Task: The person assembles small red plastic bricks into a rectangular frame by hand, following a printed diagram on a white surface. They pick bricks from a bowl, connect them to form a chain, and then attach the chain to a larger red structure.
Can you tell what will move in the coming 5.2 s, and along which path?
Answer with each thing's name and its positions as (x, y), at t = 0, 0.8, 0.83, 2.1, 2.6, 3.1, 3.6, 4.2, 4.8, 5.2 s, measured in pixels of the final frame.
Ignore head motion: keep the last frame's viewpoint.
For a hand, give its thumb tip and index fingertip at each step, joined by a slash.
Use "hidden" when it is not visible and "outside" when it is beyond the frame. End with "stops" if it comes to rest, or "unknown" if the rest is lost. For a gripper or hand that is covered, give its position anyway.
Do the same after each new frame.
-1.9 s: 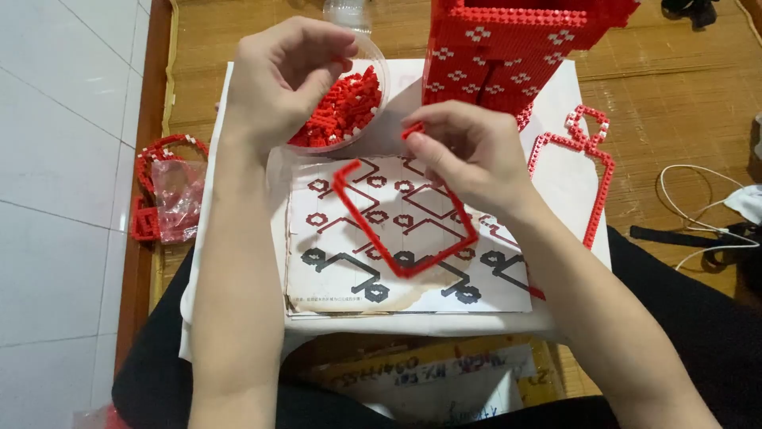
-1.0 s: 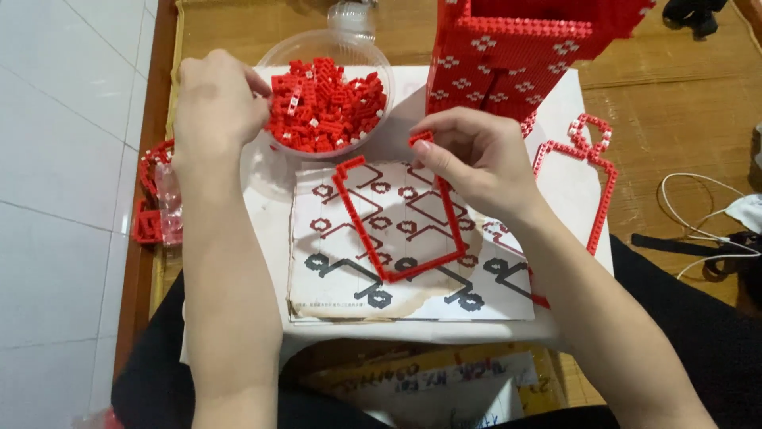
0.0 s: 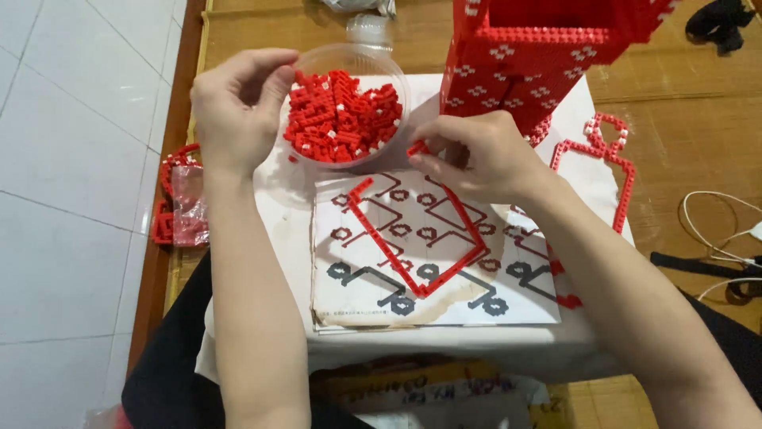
red brick rectangular frame: (419, 222) (427, 280) (427, 280) (419, 262) (424, 264) (415, 213) (420, 239) (424, 263) stops
left hand: (294, 64)/(296, 56) (311, 119)/(311, 101) (307, 118)/(312, 96) (302, 121)/(302, 116) (271, 138)/(293, 133) (450, 168)/(440, 145) (325, 149)/(303, 153) (324, 113)/(330, 95) (306, 101)/(348, 68) (324, 153)/(290, 149)
right hand: (416, 161)/(411, 145) (411, 225)/(420, 221) (411, 226)/(420, 222) (413, 157)/(415, 158) (420, 204)/(422, 202) (445, 182)/(438, 147) (428, 180)/(423, 177) (420, 207)/(418, 202) stops

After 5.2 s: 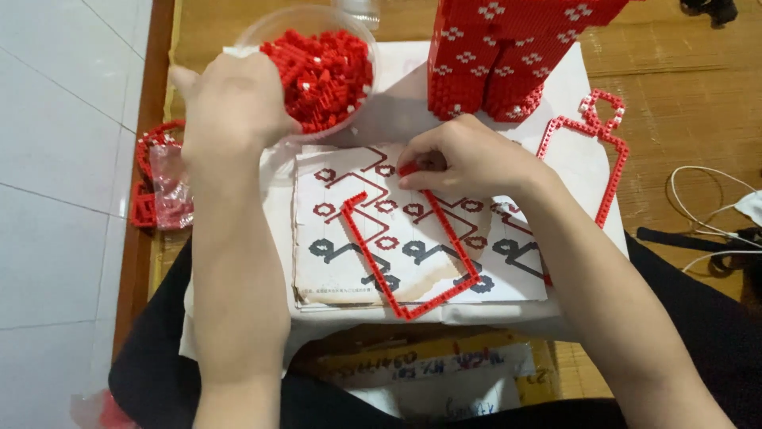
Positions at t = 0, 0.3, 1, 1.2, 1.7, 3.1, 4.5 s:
left hand: (304, 127)/(266, 122) (273, 127)/(280, 116) (332, 157)/(334, 146) (325, 137)/(329, 141) (321, 101)/(335, 115) (409, 140)/(406, 118) (308, 98)/(324, 92)
right hand: (404, 186)/(401, 179) (404, 187)/(399, 178) (403, 187)/(398, 178) (404, 186)/(399, 180) (403, 187)/(399, 180) (426, 119)/(423, 120) (398, 169)/(374, 124)

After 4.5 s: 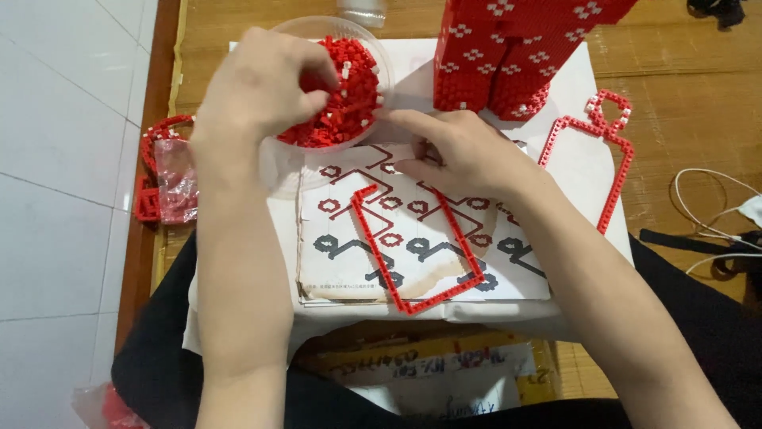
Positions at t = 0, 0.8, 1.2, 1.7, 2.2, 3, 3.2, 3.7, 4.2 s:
red brick rectangular frame: (418, 238) (418, 238) (418, 238) (418, 238) (418, 238) (420, 237) (425, 233) (436, 170) (444, 158)
small red brick piece: hidden (372, 82) (405, 101) (424, 103) (435, 114) (431, 77) (437, 97) (462, 115) (467, 106)
left hand: (314, 93)/(331, 87) (354, 84)/(368, 77) (401, 95)/(393, 95) (413, 109)/(407, 94) (443, 124)/(430, 111) (441, 82)/(436, 79) (443, 108)/(452, 88) (461, 114)/(470, 106) (478, 100)/(468, 101)
right hand: (403, 165)/(380, 120) (400, 154)/(387, 94) (416, 112)/(412, 103) (441, 106)/(432, 129) (449, 92)/(448, 101) (410, 179)/(411, 151) (430, 167)/(432, 163) (505, 130)/(505, 108) (518, 110)/(519, 96)

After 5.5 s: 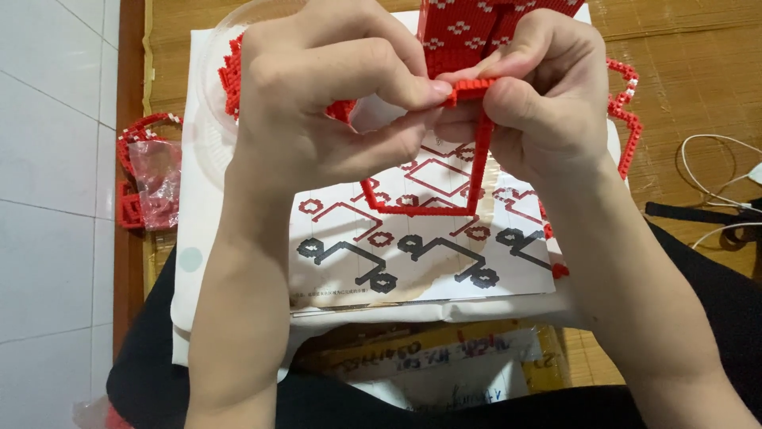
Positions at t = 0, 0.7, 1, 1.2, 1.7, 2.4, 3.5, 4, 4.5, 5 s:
red brick rectangular frame: (420, 153) (423, 153) (430, 169) (427, 169) (427, 157) (427, 135) (452, 129) (454, 127) (458, 112) (446, 114)
small red brick piece: (450, 97) (451, 98) (461, 120) (457, 122) (456, 114) (459, 98) (431, 10) (459, 47) (462, 48) (452, 53)
left hand: (455, 94)/(418, 111) (445, 96)/(418, 107) (447, 127)/(444, 130) (446, 129)/(439, 132) (449, 119)/(434, 128) (450, 98)/(421, 117) (434, 21)/(433, 8) (458, 58)/(451, 60) (464, 65)/(455, 35) (450, 54)/(445, 47)
right hand: (493, 91)/(500, 78) (465, 88)/(472, 79) (486, 104)/(501, 90) (483, 106)/(498, 91) (485, 102)/(497, 87) (479, 106)/(489, 86) (515, 26)/outside (517, 43)/(498, 17) (512, 40)/(501, 13) (499, 45)/(482, 22)

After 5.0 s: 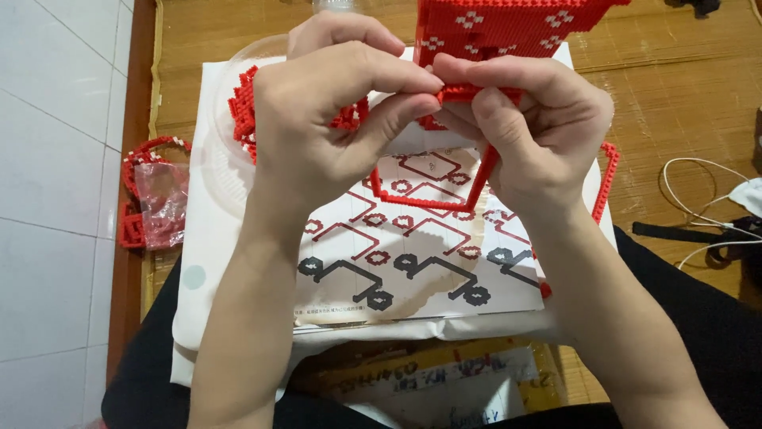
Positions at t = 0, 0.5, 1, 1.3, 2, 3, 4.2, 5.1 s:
small red brick piece: (439, 97) (438, 97) (435, 96) (437, 98) (437, 86) (447, 79) (452, 91) hidden
left hand: (437, 98)/(433, 92) (434, 96)/(431, 92) (430, 95)/(426, 93) (432, 96)/(427, 93) (434, 82)/(427, 86) (436, 73)/(425, 86) (446, 92)/(433, 94) (442, 79)/(430, 84)
right hand: (480, 88)/(465, 69) (474, 91)/(460, 69) (474, 88)/(458, 71) (476, 90)/(457, 72) (474, 85)/(462, 67) (484, 81)/(470, 63) (493, 81)/(484, 63) (476, 77)/(469, 71)

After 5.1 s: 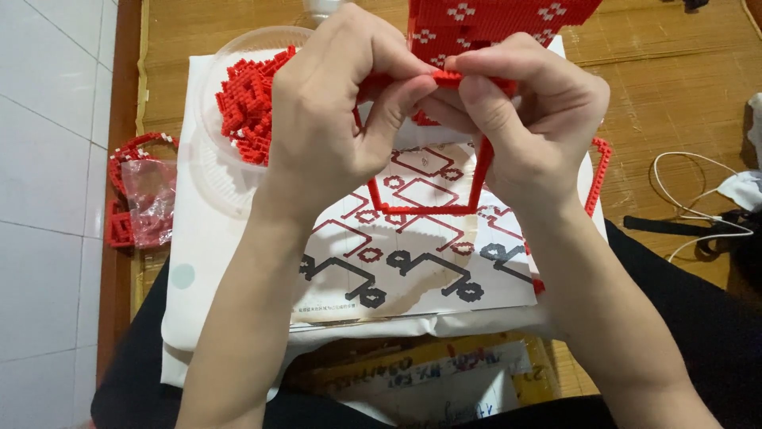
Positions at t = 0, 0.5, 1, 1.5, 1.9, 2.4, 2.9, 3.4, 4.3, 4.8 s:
red brick rectangular frame: (430, 147) (434, 151) (433, 151) (436, 146) (444, 153) (449, 149) (437, 154) (434, 154) (434, 148) (438, 145)
left hand: (433, 72)/(421, 78) (434, 82)/(423, 85) (434, 81)/(421, 84) (425, 66)/(434, 65) (430, 82)/(454, 63) (455, 107)/(453, 67) (443, 117)/(443, 85) (442, 125)/(441, 87) (442, 98)/(440, 68) (441, 83)/(447, 56)
right hand: (468, 71)/(461, 65) (477, 78)/(474, 70) (480, 78)/(476, 66) (499, 44)/(480, 19) (514, 49)/outside (518, 64)/(535, 8) (506, 75)/(528, 15) (506, 76)/(544, 18) (501, 62)/outside (496, 60)/outside

